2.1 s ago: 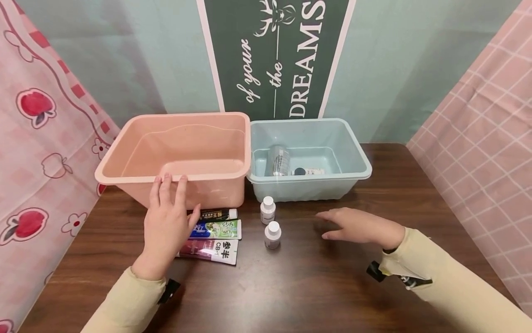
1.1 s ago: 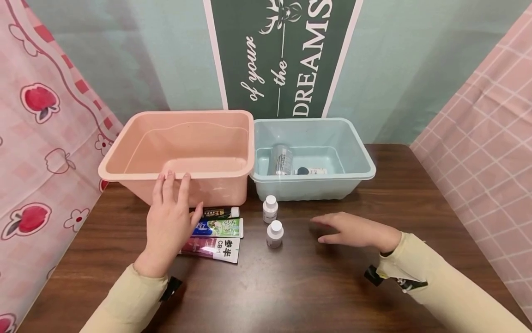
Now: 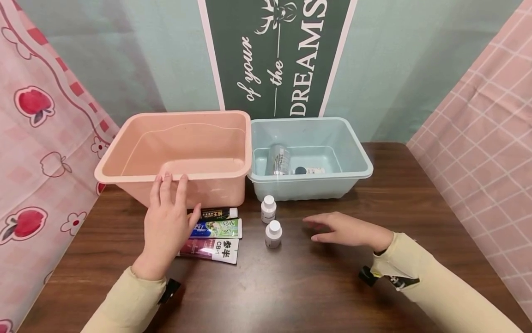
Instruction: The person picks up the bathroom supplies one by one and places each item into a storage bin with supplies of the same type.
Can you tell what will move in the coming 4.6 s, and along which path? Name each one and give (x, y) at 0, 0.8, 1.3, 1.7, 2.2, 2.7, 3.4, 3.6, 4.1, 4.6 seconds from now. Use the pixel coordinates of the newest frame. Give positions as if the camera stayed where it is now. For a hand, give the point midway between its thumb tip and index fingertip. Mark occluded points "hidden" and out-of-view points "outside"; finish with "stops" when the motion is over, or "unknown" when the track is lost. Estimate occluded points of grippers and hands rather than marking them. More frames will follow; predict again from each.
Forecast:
small white pill bottle: (274, 235) (274, 235) (274, 235) (274, 235) (274, 235) (273, 235) (278, 231) (279, 231) (279, 231) (285, 234)
right hand: (314, 232) (303, 234) (295, 233) (290, 234) (281, 233) (275, 238) (279, 234) (278, 234) (280, 237) (286, 240)

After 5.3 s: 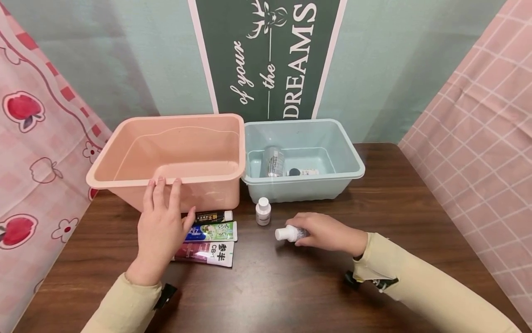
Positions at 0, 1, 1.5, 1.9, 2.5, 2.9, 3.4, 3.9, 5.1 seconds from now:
small white pill bottle: (293, 234) (305, 230) (308, 228) (311, 223) (315, 222) (317, 223) (319, 221) (321, 218) (325, 209)
right hand: (297, 240) (313, 237) (316, 233) (320, 229) (323, 229) (325, 230) (327, 229) (330, 226) (333, 216)

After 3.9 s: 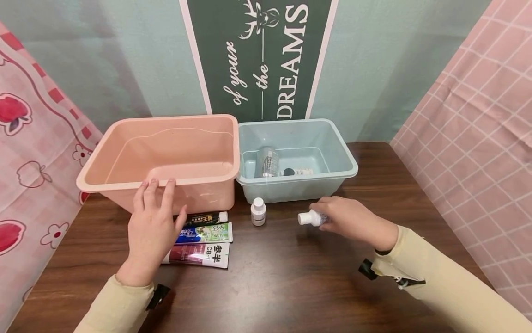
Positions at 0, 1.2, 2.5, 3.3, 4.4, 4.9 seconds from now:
small white pill bottle: (316, 217) (319, 208) (323, 202) (323, 198) (325, 195) (324, 193)
right hand: (325, 225) (328, 215) (334, 210) (334, 207) (336, 204) (335, 202)

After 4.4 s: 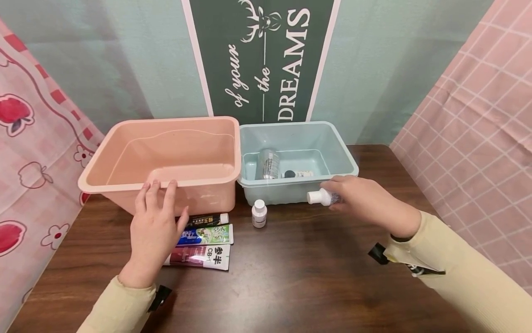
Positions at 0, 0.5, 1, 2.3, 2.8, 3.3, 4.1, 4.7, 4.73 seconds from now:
small white pill bottle: (326, 197) (326, 195) (325, 194) (326, 183) (327, 178) (326, 174) (327, 170) (329, 166) (329, 165)
right hand: (337, 205) (337, 204) (336, 202) (335, 189) (335, 185) (337, 180) (336, 175) (340, 173) (340, 172)

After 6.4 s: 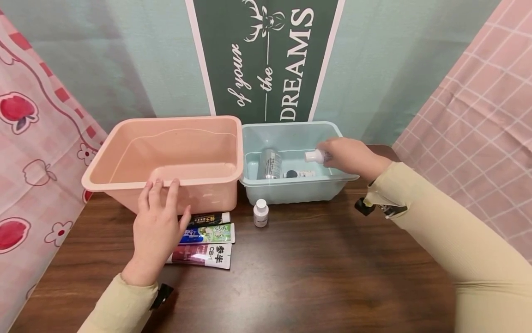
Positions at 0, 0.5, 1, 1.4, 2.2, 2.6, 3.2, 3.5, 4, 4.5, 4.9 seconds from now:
small white pill bottle: (320, 156) (320, 154) (318, 154) (316, 151) (312, 148) (311, 146) (312, 147) (311, 148) (306, 167) stops
right hand: (328, 159) (329, 159) (326, 160) (325, 156) (320, 152) (320, 151) (321, 151) (321, 151) (319, 147) (319, 152) (318, 155)

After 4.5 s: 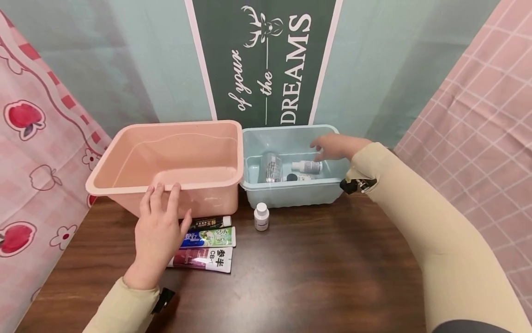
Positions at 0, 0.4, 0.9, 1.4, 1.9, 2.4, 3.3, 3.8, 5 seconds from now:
right hand: (319, 153) (318, 156) (319, 159) (324, 165) (326, 170) (329, 174) (336, 188) (336, 193) (329, 203)

